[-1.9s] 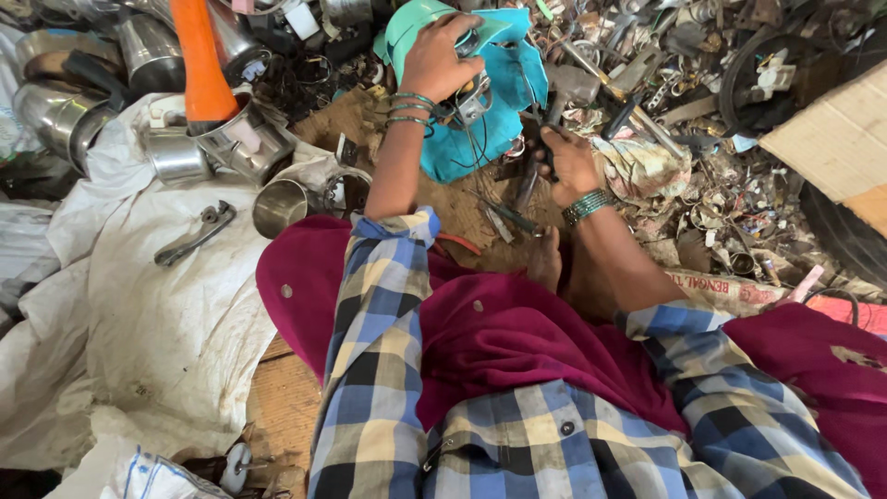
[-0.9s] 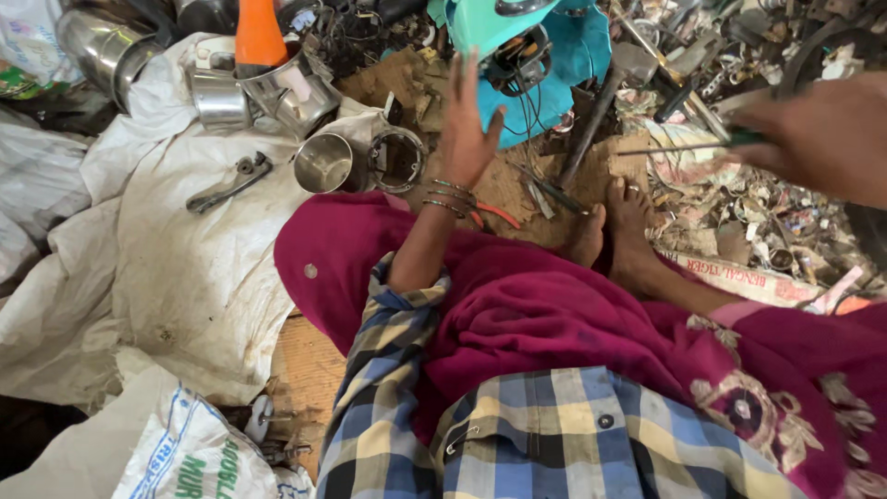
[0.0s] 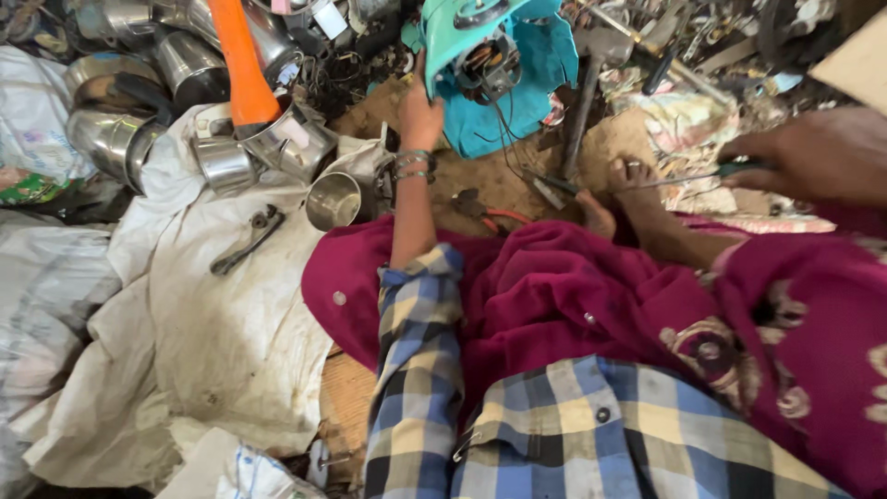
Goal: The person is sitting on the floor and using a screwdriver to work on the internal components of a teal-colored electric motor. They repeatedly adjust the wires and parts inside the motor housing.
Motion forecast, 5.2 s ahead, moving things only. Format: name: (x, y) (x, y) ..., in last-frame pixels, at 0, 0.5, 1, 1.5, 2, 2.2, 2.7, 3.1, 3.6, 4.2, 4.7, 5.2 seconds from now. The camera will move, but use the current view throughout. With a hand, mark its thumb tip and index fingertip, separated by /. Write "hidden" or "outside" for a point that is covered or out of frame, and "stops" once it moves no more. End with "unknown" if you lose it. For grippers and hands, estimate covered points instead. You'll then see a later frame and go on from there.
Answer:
teal motor housing with motor: (496, 67) (464, 68) (467, 54) (464, 57) (458, 44) (456, 31) (473, 40) (517, 95) (519, 91) (522, 93) (523, 85) (530, 84)
long green-handled screwdriver: (696, 176) (670, 185) (683, 178) (696, 174) (717, 172) (715, 180) (721, 176) (707, 160) (812, 20) outside (641, 7) (637, 13)
left hand: (435, 97)/(417, 48) (396, 69)/(385, 65) (407, 62)/(369, 37) (476, 97)/(471, 42) (482, 77)/(450, 39) (492, 52)/(442, 24) (510, 77)/(467, 26) (534, 132)/(522, 77) (532, 129)/(517, 63) (539, 119)/(530, 63) (538, 113)/(532, 55) (545, 113)/(537, 53)
right hand: (719, 185)/(714, 158) (706, 200)/(703, 168) (716, 189)/(713, 162) (731, 187)/(724, 152) (748, 187)/(732, 156) (744, 195)/(737, 162) (748, 193)/(743, 158) (716, 181)/(709, 146) (606, 186)/(613, 156) outside outside outside

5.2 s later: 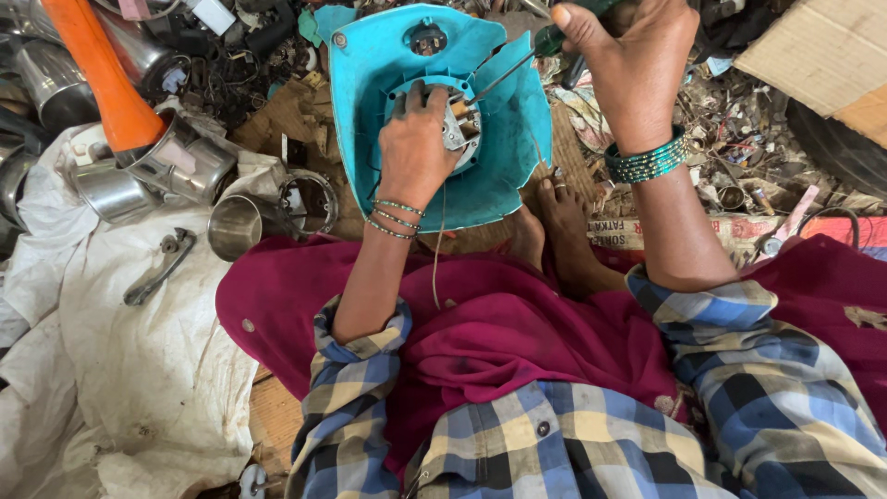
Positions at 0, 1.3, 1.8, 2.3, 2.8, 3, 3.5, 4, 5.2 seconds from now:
long green-handled screwdriver: (532, 54) (529, 57) (528, 58) (528, 59) (526, 61) (525, 61) (528, 61) (528, 60) (512, 68)
right hand: (562, 9)/(590, 12) (543, 26)/(582, 11) (541, 28)/(579, 5) (542, 31)/(585, 12) (529, 30)/(574, 4) (521, 37)/(573, 7) (522, 39)/outside (524, 35)/outside (501, 52)/(550, 5)

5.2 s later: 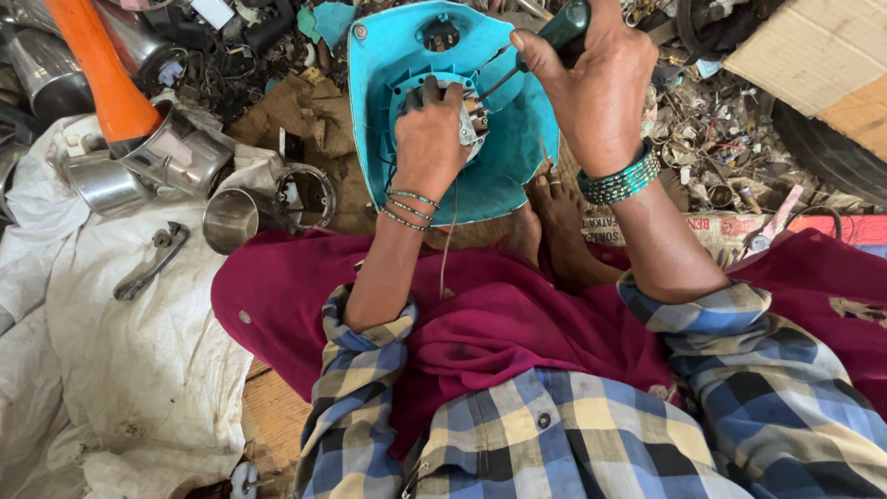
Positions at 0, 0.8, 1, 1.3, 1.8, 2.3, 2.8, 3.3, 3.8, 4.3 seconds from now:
long green-handled screwdriver: (527, 61) (522, 69) (523, 74) (512, 63) (548, 52) (546, 54) (548, 54) (546, 54) (537, 59) (538, 61)
right hand: (516, 44)/outside (518, 79)/(539, 48) (519, 86)/(527, 54) (510, 82)/(514, 49) (561, 33)/(632, 25) (557, 34)/(620, 6) (561, 18)/(598, 18) (549, 27)/(603, 12) (539, 38)/(577, 23) (535, 61)/(573, 21)

